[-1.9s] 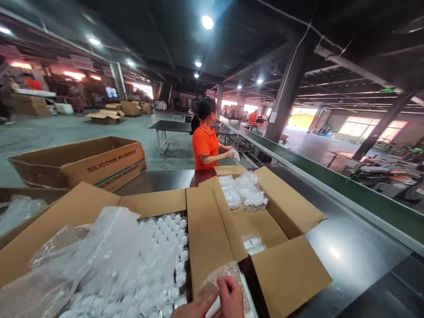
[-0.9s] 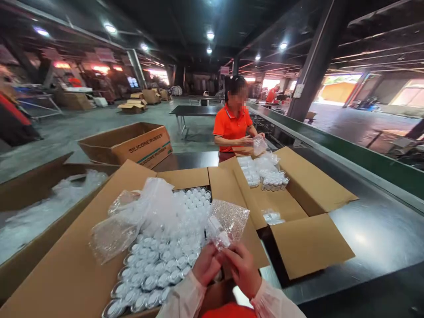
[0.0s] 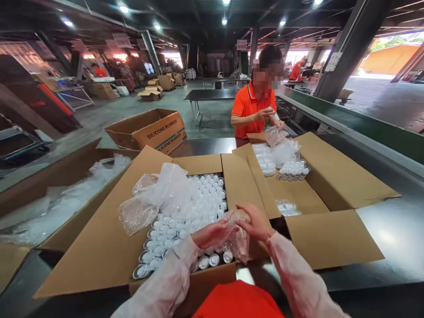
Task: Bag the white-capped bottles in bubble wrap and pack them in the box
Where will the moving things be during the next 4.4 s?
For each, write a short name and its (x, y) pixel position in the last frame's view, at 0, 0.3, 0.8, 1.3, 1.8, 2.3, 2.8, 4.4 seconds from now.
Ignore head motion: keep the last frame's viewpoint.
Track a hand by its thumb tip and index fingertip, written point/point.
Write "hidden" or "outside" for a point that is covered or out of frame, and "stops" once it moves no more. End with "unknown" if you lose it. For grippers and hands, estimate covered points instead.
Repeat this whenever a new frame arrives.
white-capped bottle: (232, 235) (239, 241) (237, 220) (241, 217) (255, 215) (279, 183) (275, 192) (282, 198)
bubble wrap bag: (235, 234) (234, 230) (233, 206) (239, 217) (251, 221) (278, 187) (276, 196) (282, 197)
left hand: (230, 224)/(240, 218) (232, 228)/(237, 202) (214, 220)/(212, 196) (237, 224)/(239, 218) (242, 228)/(245, 222) (247, 205)/(243, 199) (197, 196)/(196, 198) (223, 237)/(223, 225)
right hand: (233, 222)/(231, 210) (243, 233)/(236, 227) (244, 205)/(246, 206) (248, 220)/(244, 220) (257, 212)/(254, 216) (282, 193)/(281, 187) (271, 192)/(271, 190) (237, 219)/(239, 226)

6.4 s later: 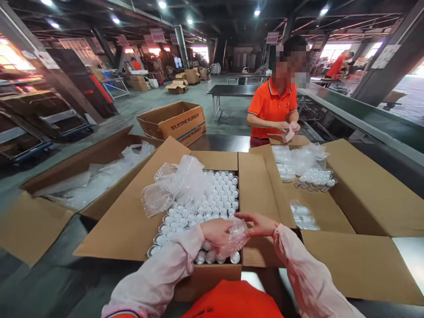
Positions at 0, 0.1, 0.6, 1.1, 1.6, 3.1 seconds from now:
white-capped bottle: (235, 231) (235, 232) (247, 231) (235, 235) (245, 232) (290, 197)
bubble wrap bag: (234, 237) (230, 240) (241, 219) (242, 244) (246, 232) (290, 197)
left hand: (239, 240)/(244, 238) (242, 237)/(245, 238) (235, 227)/(237, 215) (233, 233)/(239, 228) (241, 228)/(246, 225) (202, 199)/(201, 199)
right hand: (242, 238)/(234, 220) (241, 240)/(232, 227) (257, 214)/(251, 208) (248, 242)/(243, 229) (256, 245)/(249, 223) (290, 193)/(287, 190)

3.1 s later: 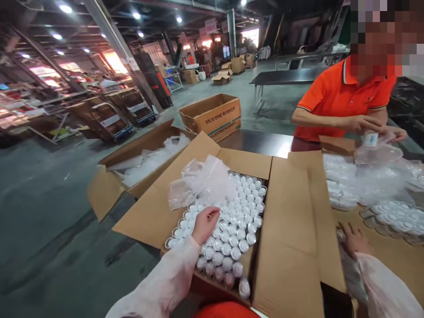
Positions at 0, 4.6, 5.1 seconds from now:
white-capped bottle: (342, 236) (352, 247) (352, 247)
bubble wrap bag: (342, 236) (352, 247) (352, 247)
bubble wrap bag: hidden (252, 296) (264, 304)
left hand: (218, 211)/(219, 209) outside/(266, 285) (260, 303)/(267, 289)
right hand: (342, 231)/(338, 225) outside/(263, 288) outside/(275, 294)

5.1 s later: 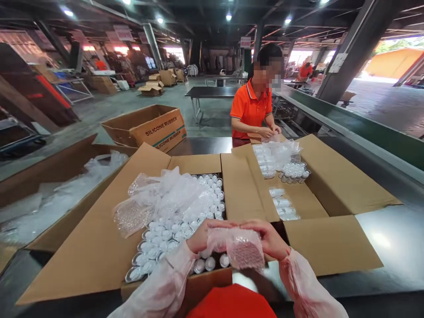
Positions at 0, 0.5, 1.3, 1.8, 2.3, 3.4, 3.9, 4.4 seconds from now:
white-capped bottle: (225, 239) (244, 227) (270, 180) (273, 184) (275, 188) stops
bubble wrap bag: (237, 246) (244, 225) (270, 180) (273, 184) (275, 188) stops
white-capped bottle: hidden hidden hidden hidden hidden hidden (208, 228) (235, 241)
left hand: (232, 237)/(235, 231) (233, 233)/(237, 227) (232, 202)/(230, 206) (202, 207)/(202, 210) (208, 194)/(207, 196) (222, 242)/(229, 241) (201, 233)/(204, 229) (231, 251)/(235, 238)
right hand: (244, 242)/(240, 230) (252, 231)/(250, 223) (278, 182)/(274, 177) unknown

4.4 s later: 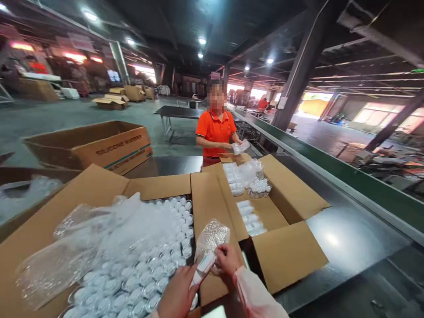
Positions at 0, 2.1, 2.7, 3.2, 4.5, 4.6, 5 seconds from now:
white-capped bottle: (203, 268) (196, 274) (206, 267) (211, 258) (236, 200) (237, 199) (240, 195)
bubble wrap bag: (212, 241) (195, 284) (209, 266) (214, 252) (236, 200) (237, 199) (240, 195)
left hand: (199, 280)/(203, 264) (193, 283)/(199, 251) (199, 266)/(199, 265) (206, 256)/(208, 258) (198, 232)/(199, 239) (197, 230)/(198, 237) (193, 232)/(194, 239)
right hand: (216, 249)/(214, 252) (209, 279)/(203, 268) (213, 268)/(211, 258) (223, 248)/(221, 246) unknown

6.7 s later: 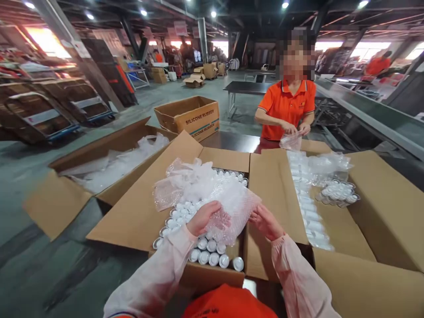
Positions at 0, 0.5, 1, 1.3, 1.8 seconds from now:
white-capped bottle: hidden (232, 230) (234, 252) (228, 250) (259, 240)
bubble wrap bag: (232, 210) (261, 222) (268, 221) (277, 222) (280, 232)
left hand: (224, 204)/(221, 209) (232, 243)/(233, 240) (228, 250)/(230, 244) (215, 268)/(227, 257) (249, 251)/(257, 233)
right hand: (256, 206)/(248, 201) (276, 219)/(281, 215) (257, 246)/(253, 241) (271, 246)/(264, 239) (271, 236)/(271, 244)

